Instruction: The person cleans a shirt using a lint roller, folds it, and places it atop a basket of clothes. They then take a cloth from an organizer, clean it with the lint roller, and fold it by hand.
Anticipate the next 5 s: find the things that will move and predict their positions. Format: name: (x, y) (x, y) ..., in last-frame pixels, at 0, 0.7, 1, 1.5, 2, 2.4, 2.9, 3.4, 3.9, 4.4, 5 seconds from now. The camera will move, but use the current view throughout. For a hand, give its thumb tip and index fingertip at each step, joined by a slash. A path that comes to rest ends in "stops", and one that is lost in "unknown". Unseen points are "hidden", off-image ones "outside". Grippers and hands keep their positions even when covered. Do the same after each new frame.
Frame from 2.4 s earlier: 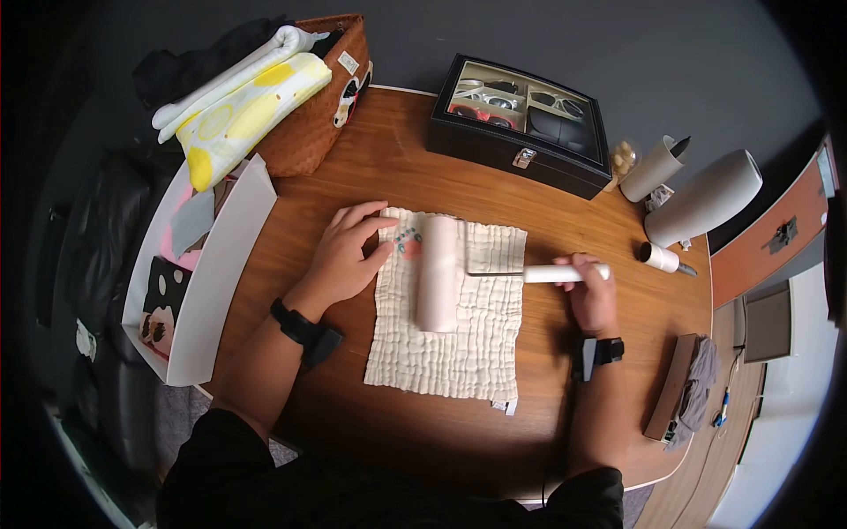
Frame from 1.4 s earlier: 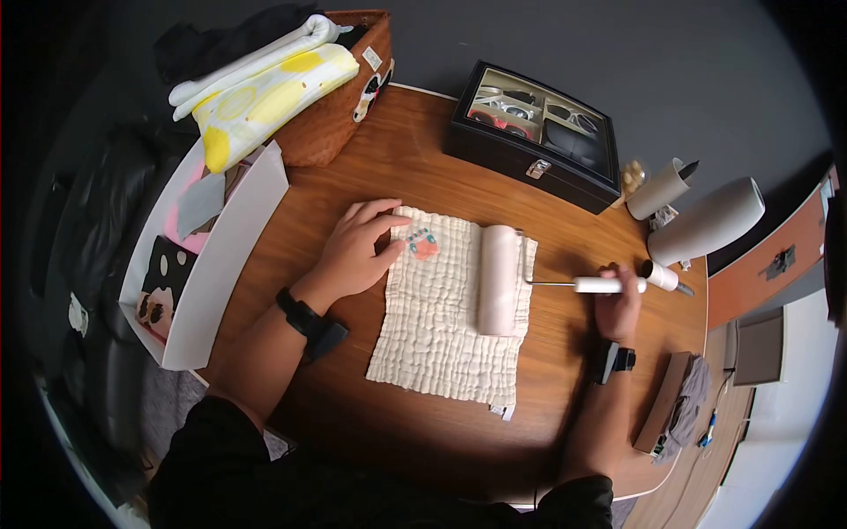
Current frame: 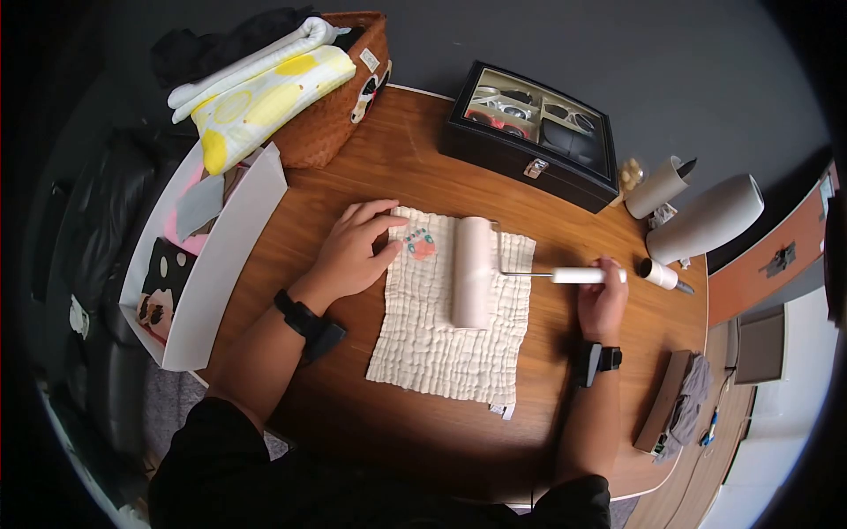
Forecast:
large lint roller with white handle: (472, 272) (418, 268) (486, 271) (448, 269) (494, 270) (429, 268) (477, 269) (440, 268) (493, 269) (432, 268) (516, 271)
right hand: (609, 258)/(603, 258) (556, 260)/(551, 263) (618, 256)/(611, 256) (583, 261)/(574, 263) (616, 252)/(609, 256) (566, 262)/(558, 267) (610, 252)/(603, 256) (577, 252)/(568, 261) (617, 251)/(608, 254) (568, 257)/(564, 274) (639, 263)/(631, 256)

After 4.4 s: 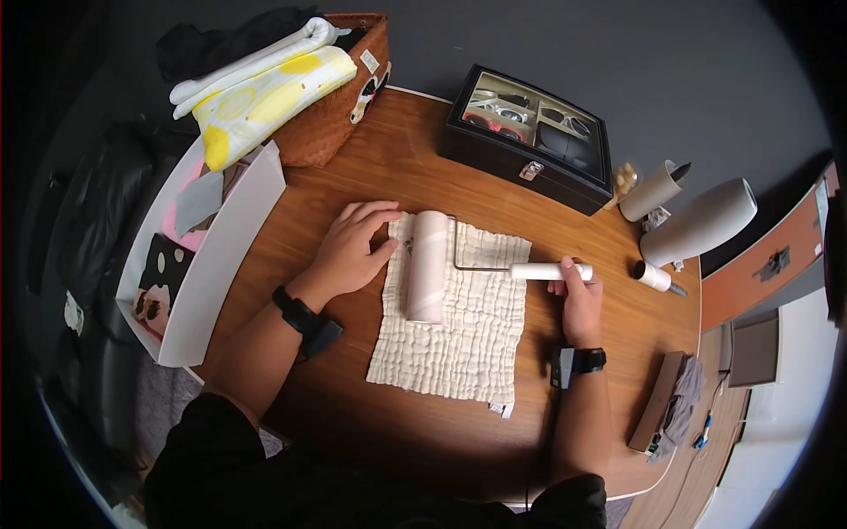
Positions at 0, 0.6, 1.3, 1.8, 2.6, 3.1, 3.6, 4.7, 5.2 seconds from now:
large lint roller with white handle: (429, 267) (510, 272) (498, 271) (445, 267) (488, 270) (451, 267) (482, 268) (428, 267) (405, 265)
right hand: (563, 258)/(558, 274) (632, 265)/(625, 258) (624, 260)/(619, 259) (586, 257)/(581, 262) (615, 259)/(609, 263) (585, 256)/(583, 257) (611, 252)/(614, 262) (568, 264)/(559, 253) (563, 281)/(550, 269)

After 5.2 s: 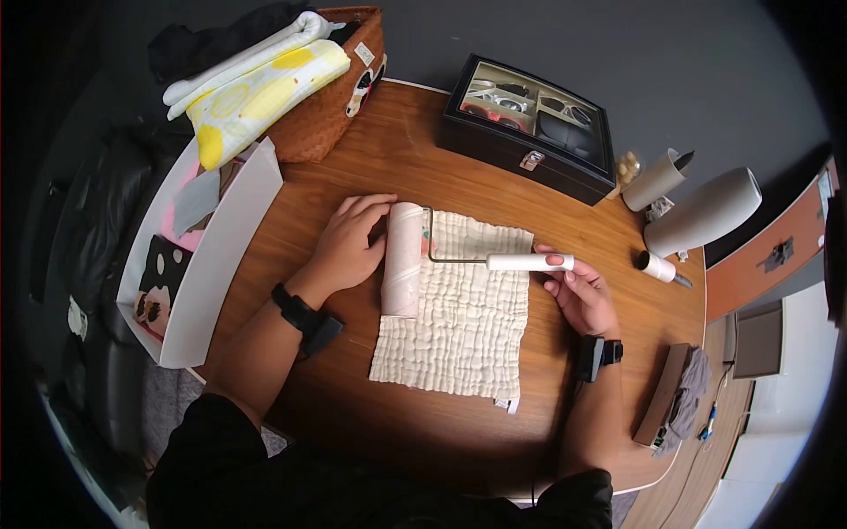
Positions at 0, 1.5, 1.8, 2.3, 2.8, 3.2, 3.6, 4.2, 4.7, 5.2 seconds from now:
large lint roller with white handle: (404, 259) (451, 259) (461, 277) (433, 294) (503, 283) (426, 296) (496, 283) (415, 297) (522, 276) (449, 287)
right hand: (566, 272)/(552, 260) (605, 249)/(590, 256) (612, 247)/(594, 255) (597, 251)/(577, 258) (635, 248)/(624, 258) (585, 248)/(571, 262) (623, 245)/(615, 255) (564, 256)/(554, 255) (633, 250)/(632, 250) (595, 255)/(583, 259)

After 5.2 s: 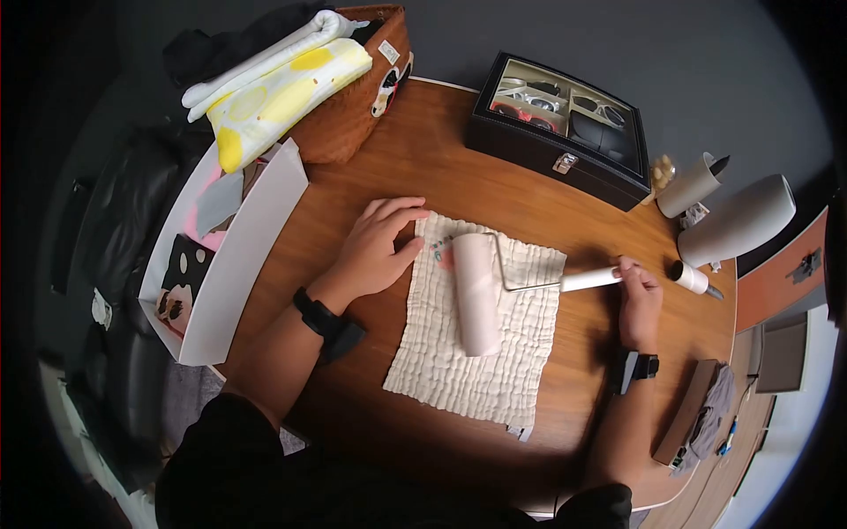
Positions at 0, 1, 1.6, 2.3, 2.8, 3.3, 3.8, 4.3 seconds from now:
large lint roller with white handle: (476, 294) (490, 293) (458, 297) (523, 288) (453, 296) (519, 287) (478, 292) (538, 287)
right hand: (628, 264)/(615, 268) (633, 260)/(625, 263) (604, 275)/(595, 275) (649, 260)/(643, 258) (607, 271)/(594, 278) (648, 258)/(644, 258) (645, 259)/(644, 268) (595, 274)/(599, 268)

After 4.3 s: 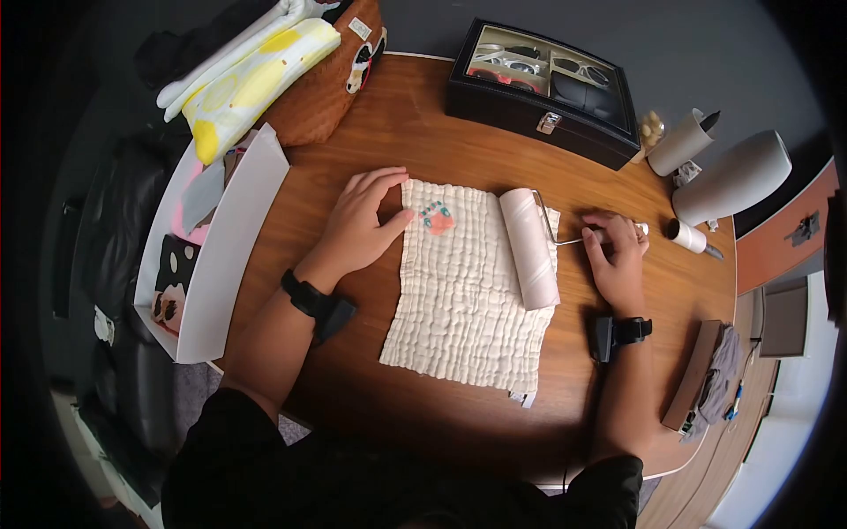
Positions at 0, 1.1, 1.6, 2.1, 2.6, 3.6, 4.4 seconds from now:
large lint roller with white handle: (529, 249) (554, 203) (606, 219) (620, 223) stops
cream muslin cloth with paw print: (470, 286) (478, 260) (460, 254) (459, 252) (471, 252) (473, 250) (470, 240)
left hand: (408, 213)/(405, 177) (406, 215)/(404, 181) (390, 201)/(398, 169) (421, 253)/(422, 201) (420, 234)/(421, 226) (424, 233)/(436, 197) (444, 265)/(434, 195)
right hand: (588, 233)/(591, 227) (607, 225)/(617, 228) (649, 224)/(650, 219) (527, 256)/(523, 232) (546, 249)/(553, 245) (548, 245)/(566, 203) (521, 255)/(557, 206)

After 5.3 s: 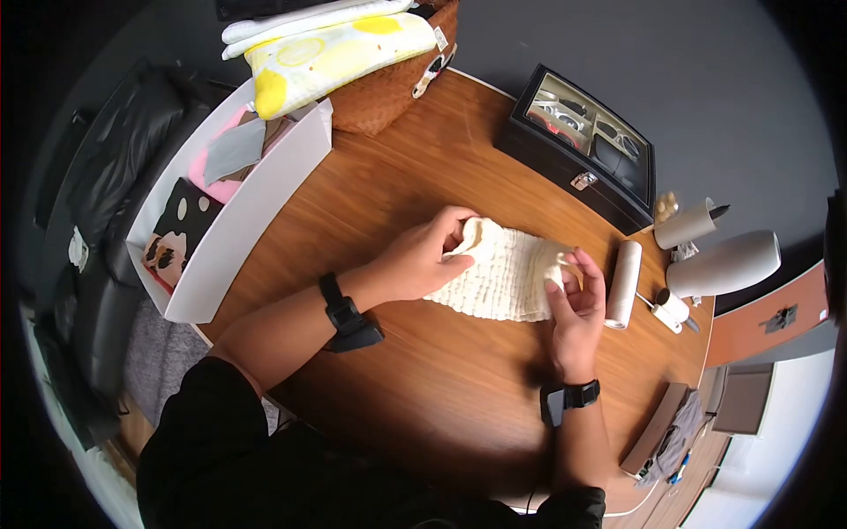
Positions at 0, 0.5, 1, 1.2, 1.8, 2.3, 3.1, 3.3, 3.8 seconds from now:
cream muslin cloth with paw print: (506, 272) (501, 273) (390, 184) (257, 132) (251, 160) stops
left hand: (469, 263)/(476, 224) (486, 268)/(491, 249) (364, 160)/(342, 72) (215, 101)/(188, 68) (333, 225)/(322, 177) (441, 332)/(456, 280) (468, 338)/(481, 287) (467, 337)/(478, 286) (463, 339)/(469, 286)
right hand: (550, 286)/(577, 250) (477, 339)/(488, 290) (523, 304)/(517, 290) (518, 306)/(510, 294) (552, 433)/(552, 421) (531, 508)/(527, 503) (502, 458)/(498, 453) (504, 459)/(501, 454) (515, 445)/(514, 439)

